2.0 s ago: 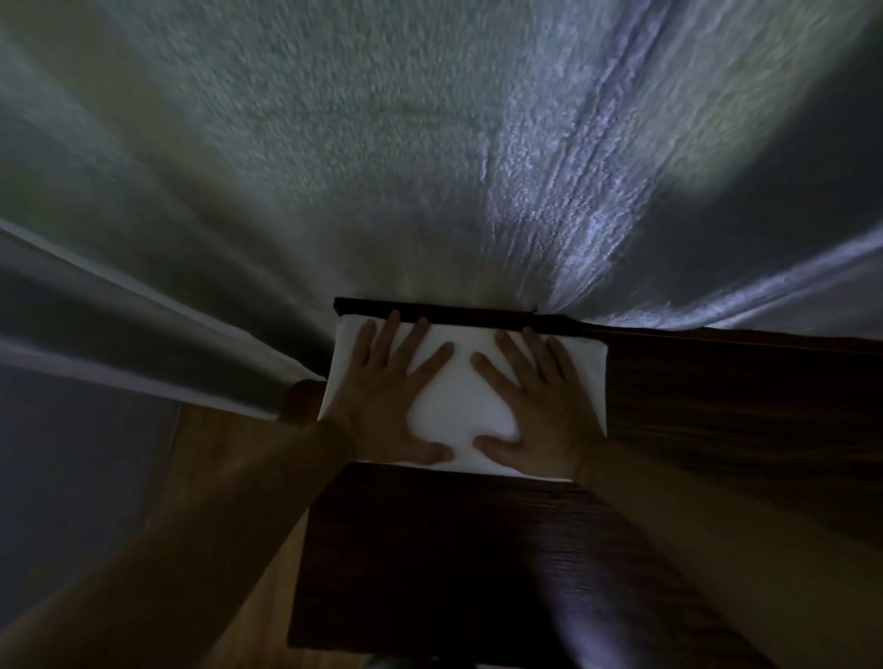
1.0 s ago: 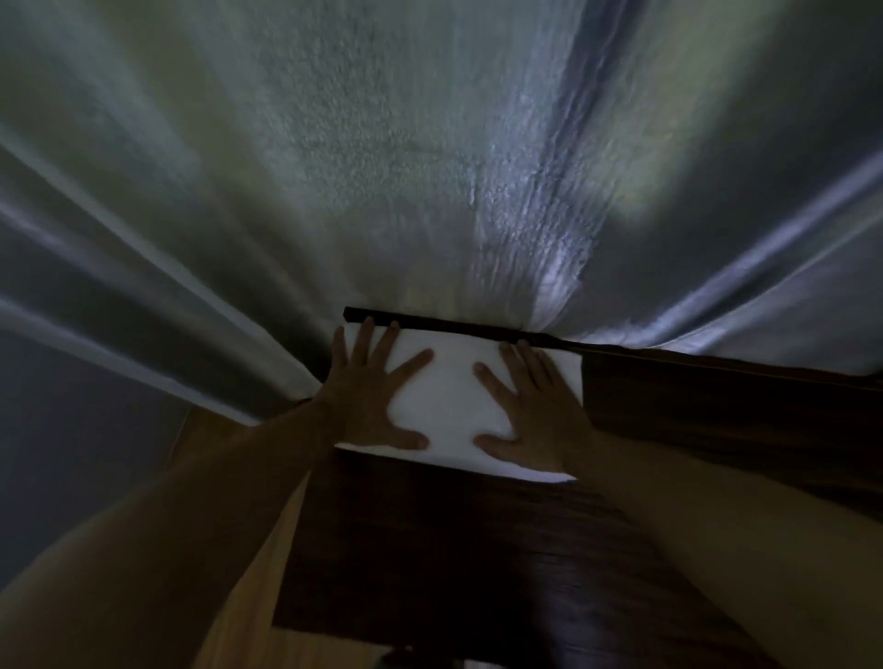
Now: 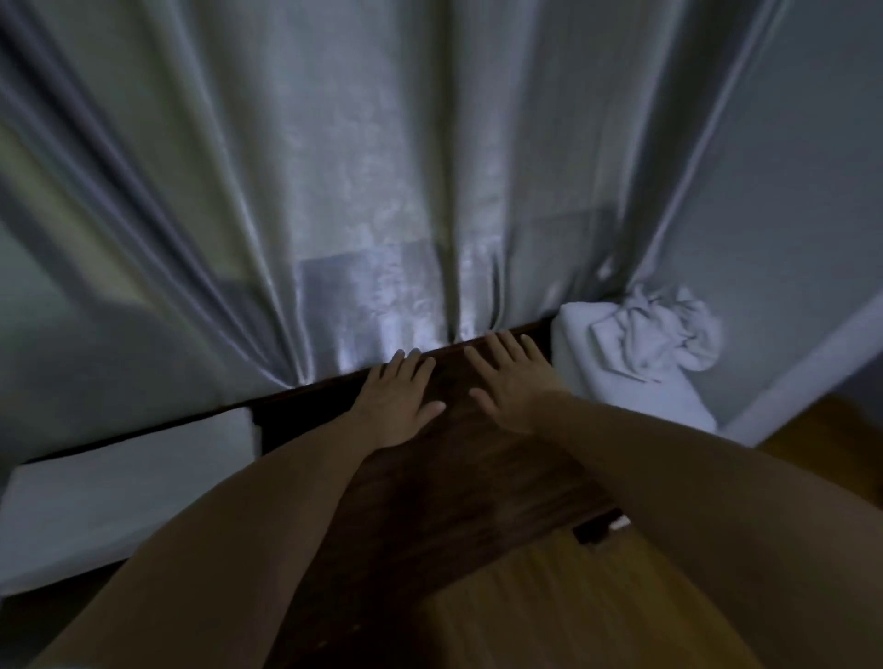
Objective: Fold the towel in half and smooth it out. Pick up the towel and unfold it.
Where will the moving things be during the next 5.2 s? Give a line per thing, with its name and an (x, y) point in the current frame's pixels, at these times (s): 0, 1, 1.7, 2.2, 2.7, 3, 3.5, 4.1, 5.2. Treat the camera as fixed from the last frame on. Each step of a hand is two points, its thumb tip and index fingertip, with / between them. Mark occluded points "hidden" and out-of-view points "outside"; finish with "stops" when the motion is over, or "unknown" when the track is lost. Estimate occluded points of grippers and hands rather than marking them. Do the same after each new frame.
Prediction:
white hand towel: (654, 332) (654, 332) (660, 322) (640, 254) (594, 266) (546, 275) (499, 317) (468, 350) (377, 383)
left hand: (443, 400)/(428, 357) (659, 358)/(647, 318) (669, 300)/(672, 289) (653, 236)/(653, 222) (590, 223)/(606, 236) (534, 268)/(543, 276) (509, 303)/(513, 295) (449, 325)/(468, 297) (350, 256)/(361, 250)
right hand: (469, 385)/(469, 341) (695, 343)/(703, 310) (679, 339)/(688, 295) (679, 250)/(683, 234) (648, 261)/(636, 228) (597, 287)/(574, 254) (520, 283)/(500, 282) (492, 323)/(494, 305) (361, 315)/(353, 237)

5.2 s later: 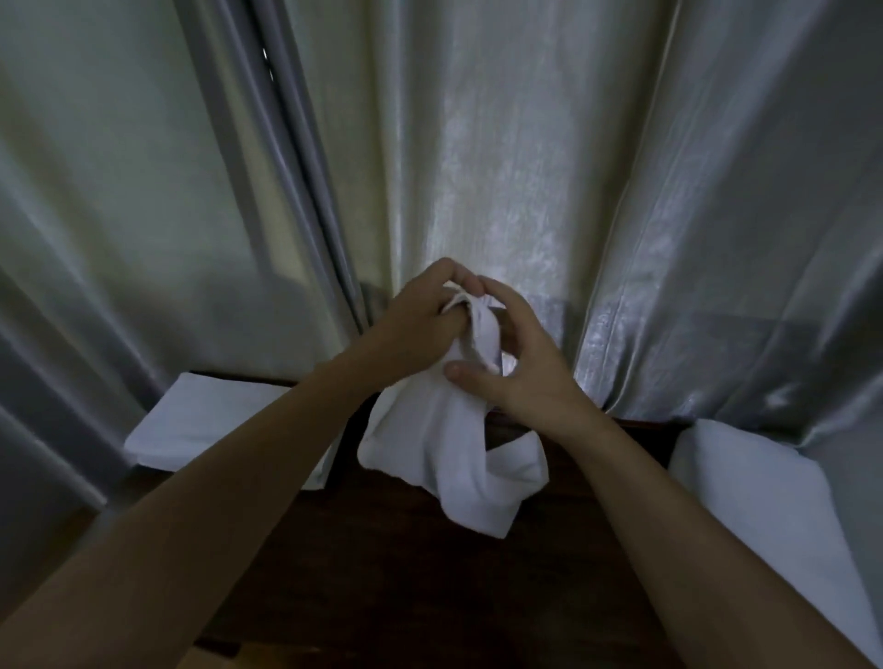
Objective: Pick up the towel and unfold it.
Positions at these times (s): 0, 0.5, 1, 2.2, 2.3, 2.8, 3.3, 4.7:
white hand towel: (448, 430) (465, 408) (485, 375) (519, 310) (519, 368) outside (476, 566) (466, 550)
left hand: (465, 301)/(477, 299) (358, 372)/(365, 365) (375, 244)/(368, 272) (350, 170)/(343, 201) (338, 257)/(329, 278) (304, 610)/(293, 632) (364, 484)/(367, 494) (407, 446)/(408, 454)
right hand: (452, 362)/(473, 285) (579, 292)/(582, 314) (651, 256)/(643, 259) (749, 168)/(737, 197) (736, 257)/(716, 285) (678, 620)/(662, 638) (594, 496)/(584, 507) (526, 467)/(527, 470)

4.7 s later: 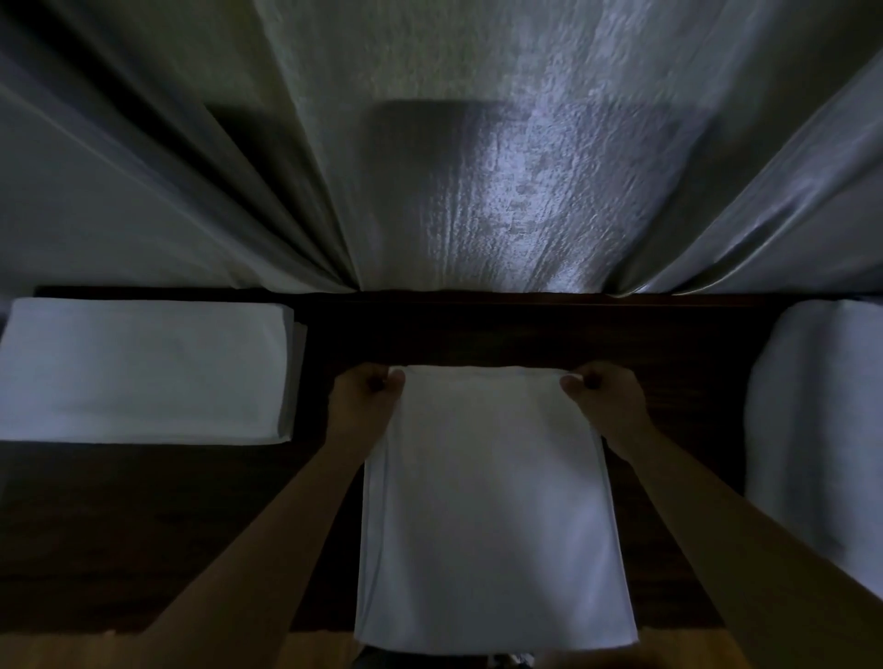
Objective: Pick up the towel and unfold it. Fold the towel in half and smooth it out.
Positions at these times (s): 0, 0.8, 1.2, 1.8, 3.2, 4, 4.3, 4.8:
white hand towel: (490, 503) (493, 504) (499, 513) (497, 514) (508, 564) (579, 354) (551, 419) (515, 542)
left hand: (396, 370)/(398, 382) (374, 381)/(378, 378) (386, 394)/(384, 396) (386, 414)/(378, 410) (344, 491)/(347, 470) (285, 334)/(267, 310) (331, 462)/(324, 452) (374, 665)/(384, 668)
right hand: (565, 379)/(566, 382) (596, 382)/(602, 382) (616, 394)/(615, 382) (611, 390)/(614, 367) (673, 447)/(674, 438) outside (834, 419)/(838, 408) (665, 641)/(659, 642)

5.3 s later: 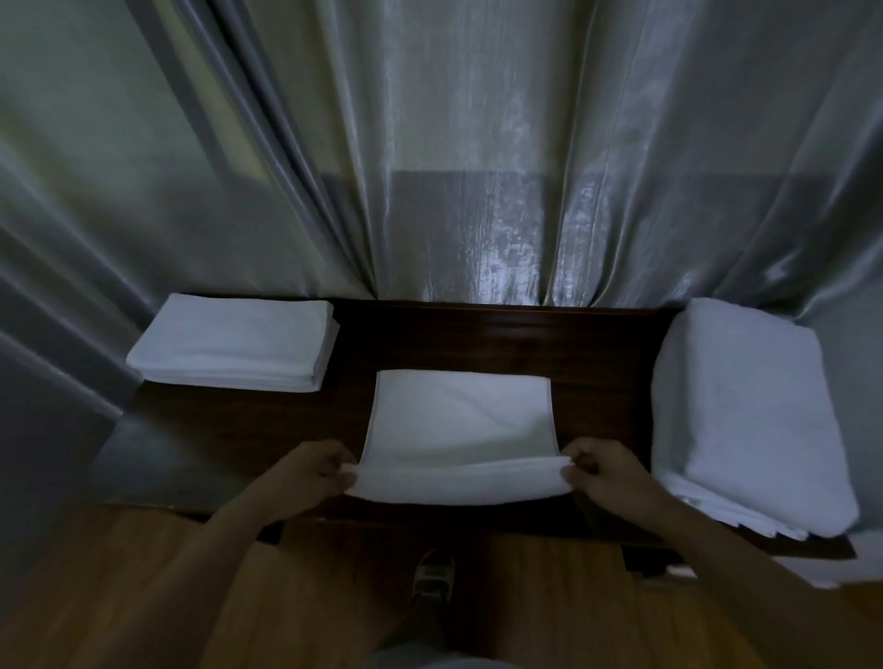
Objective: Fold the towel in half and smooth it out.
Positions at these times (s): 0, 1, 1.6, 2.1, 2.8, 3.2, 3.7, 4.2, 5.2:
white hand towel: (462, 439) (466, 422) (461, 416) stops
left hand: (351, 478)/(354, 471) (385, 364)/(374, 363) (377, 423)/(362, 426) (369, 436)/(363, 449) (397, 423)/(391, 396) (445, 439)/(430, 383) (458, 438)/(445, 380) (458, 443)/(444, 380) (392, 381)/(389, 363)
right hand: (567, 471)/(558, 469) (542, 374)/(545, 376) (551, 433)/(568, 439) (541, 437)/(546, 450) (510, 421)/(521, 396) (472, 425)/(479, 383) (457, 423)/(460, 379) (468, 419)/(465, 378) (526, 381)/(526, 371)

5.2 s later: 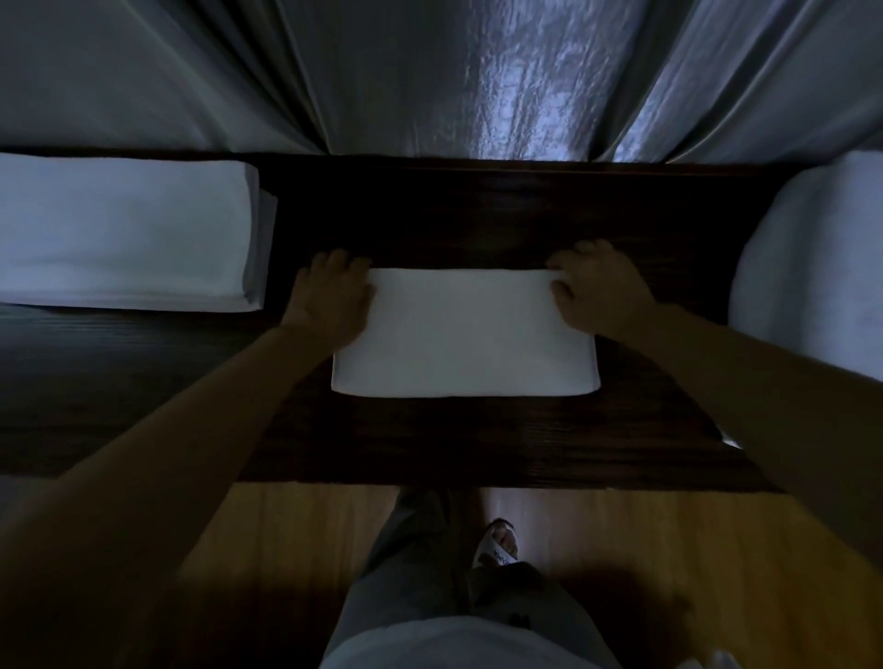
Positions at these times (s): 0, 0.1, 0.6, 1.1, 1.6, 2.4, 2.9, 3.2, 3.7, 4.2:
white hand towel: (466, 332) (466, 332) (466, 328) (403, 340) hidden outside outside (101, 226) (110, 227) (93, 222)
left hand: (367, 290)/(360, 260) (363, 285)/(359, 257) (332, 304)/(317, 290) outside unknown
right hand: (559, 285)/(559, 267) (560, 285)/(561, 262) (604, 287)/(608, 269) (783, 125)/(835, 116) unknown

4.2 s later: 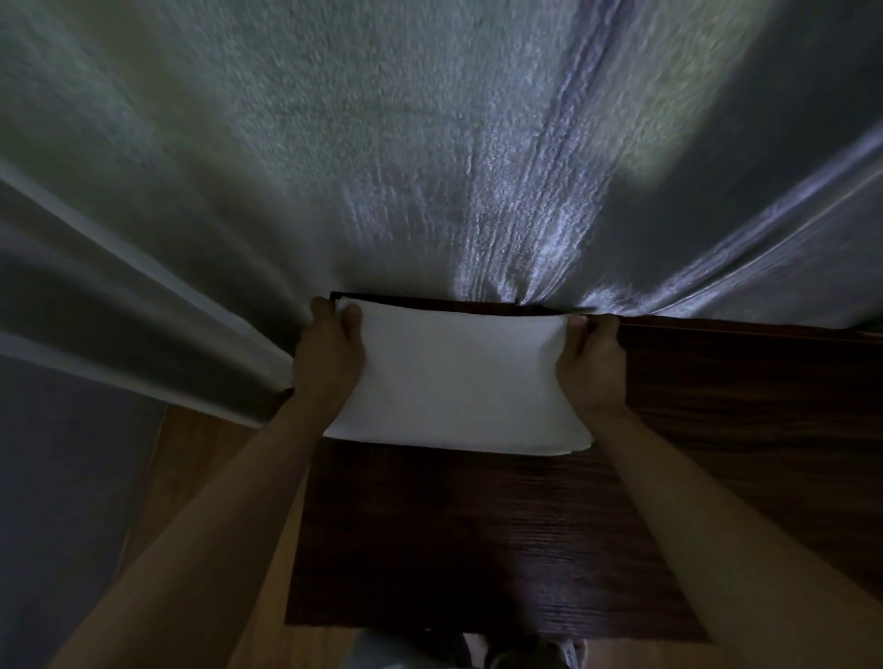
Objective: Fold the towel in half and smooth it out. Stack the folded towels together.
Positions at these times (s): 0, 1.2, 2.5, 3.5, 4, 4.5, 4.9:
white hand towel: (459, 378) (452, 376) (452, 376) (472, 382) (633, 468) (653, 475) (653, 475)
stack of small folded white towels: hidden hidden hidden (468, 408) (625, 479) (642, 480) (642, 480)
left hand: (349, 305)/(334, 314) (443, 398)/(408, 322) (420, 397)/(384, 305) (388, 327)/(359, 345) (595, 330)/(562, 343) (688, 484)/(714, 454) (660, 432)/(686, 388)
right hand: (578, 318)/(588, 330) (493, 394)/(502, 338) (480, 415)/(494, 324) (549, 377)/(568, 393) (746, 565)/(735, 583) (662, 506)/(699, 472) (695, 554)/(734, 523)

